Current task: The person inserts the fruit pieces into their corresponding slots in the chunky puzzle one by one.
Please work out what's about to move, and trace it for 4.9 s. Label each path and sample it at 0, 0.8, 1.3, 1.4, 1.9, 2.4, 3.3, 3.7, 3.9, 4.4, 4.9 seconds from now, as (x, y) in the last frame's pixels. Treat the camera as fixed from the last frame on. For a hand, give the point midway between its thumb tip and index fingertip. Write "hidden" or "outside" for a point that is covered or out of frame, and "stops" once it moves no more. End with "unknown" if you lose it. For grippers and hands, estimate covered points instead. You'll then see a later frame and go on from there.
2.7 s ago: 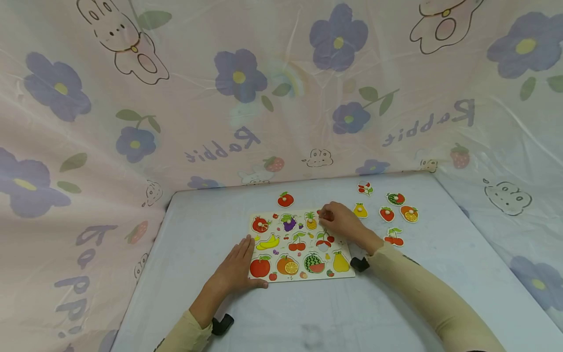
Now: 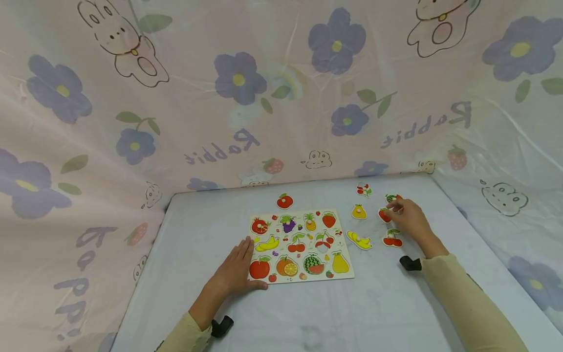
strawberry puzzle piece: (384, 215) (384, 215) (381, 215) (379, 215) (368, 215) (357, 216) (341, 218) (335, 219) (334, 220) stops
right hand: (391, 212) (391, 216) (387, 215) (385, 215) (373, 215) (363, 216) (345, 218) (340, 220) (338, 220) (335, 220) (334, 220)

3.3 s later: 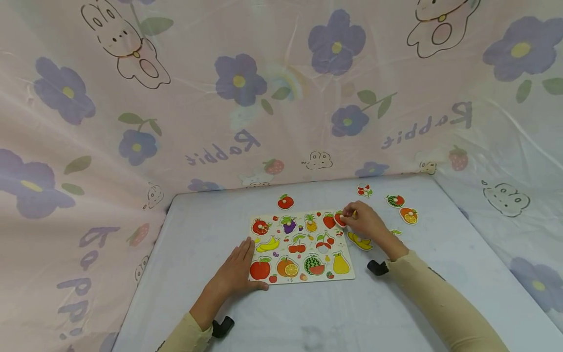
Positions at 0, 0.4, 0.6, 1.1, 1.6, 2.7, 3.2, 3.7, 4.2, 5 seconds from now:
strawberry puzzle piece: (341, 219) (336, 220) (334, 220) (331, 220) stops
right hand: (346, 219) (341, 220) (339, 220) (336, 220) (334, 220) (334, 221) (334, 222) (340, 223) (348, 226) (360, 235)

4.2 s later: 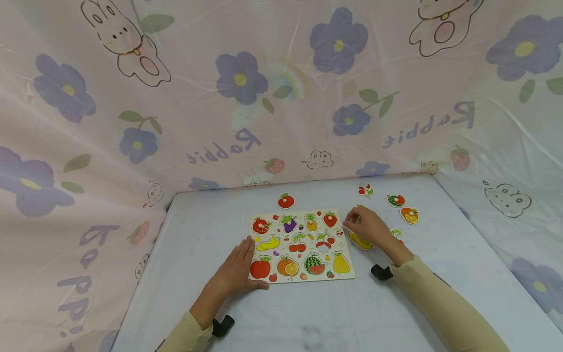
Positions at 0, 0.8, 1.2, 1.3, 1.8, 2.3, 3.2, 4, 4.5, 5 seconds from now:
banana puzzle piece: (360, 242) (360, 242) (360, 240) (360, 240) (360, 240) (359, 240) (345, 232) (323, 233) (310, 235) (297, 236)
right hand: (349, 225) (361, 235) (362, 240) (362, 241) (363, 244) (362, 242) (351, 234) (329, 235) (314, 237) (301, 238)

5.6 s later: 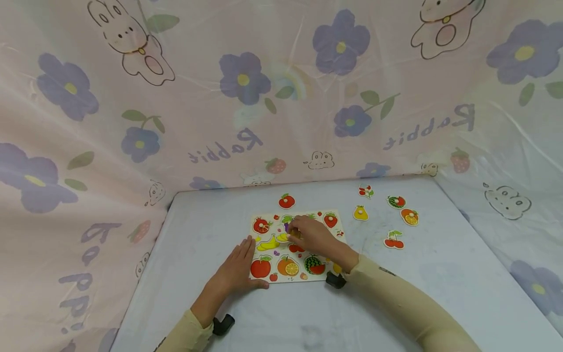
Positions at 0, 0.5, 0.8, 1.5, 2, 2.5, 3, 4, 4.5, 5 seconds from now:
banana puzzle piece: (286, 239) (277, 242) (272, 242) stops
right hand: (290, 239) (281, 242) (277, 243) (271, 245) (269, 246) (269, 247) (271, 247) (292, 240) (310, 237) (329, 237)

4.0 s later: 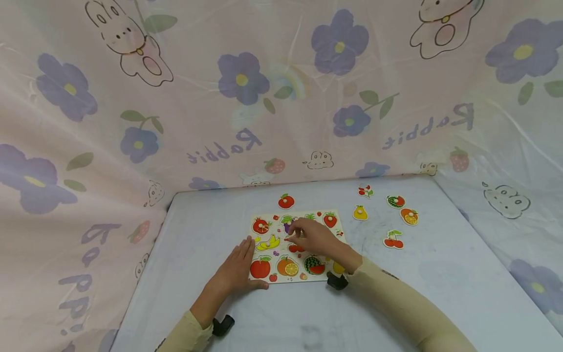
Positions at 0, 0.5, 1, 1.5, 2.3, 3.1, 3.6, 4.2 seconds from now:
right hand: (291, 240) (310, 237) (328, 237) (351, 235) (388, 234) (399, 241) (396, 241) (391, 235)

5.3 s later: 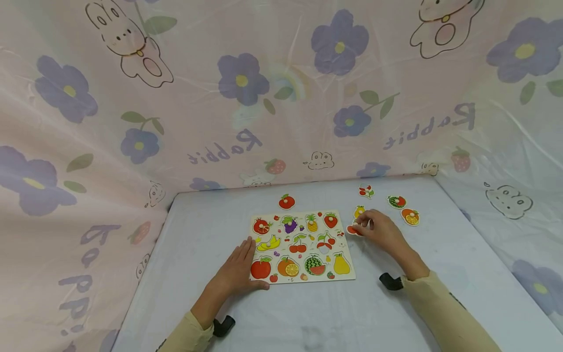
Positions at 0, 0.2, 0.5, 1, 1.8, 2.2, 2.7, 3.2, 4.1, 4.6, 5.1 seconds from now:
cherry puzzle piece: (356, 228) (350, 228) (344, 229) (329, 234) (308, 241) (301, 244) stops
right hand: (360, 228) (353, 229) (347, 229) (332, 233) (310, 242) (303, 244) (298, 245) (297, 246) (298, 246) (298, 246) (304, 246)

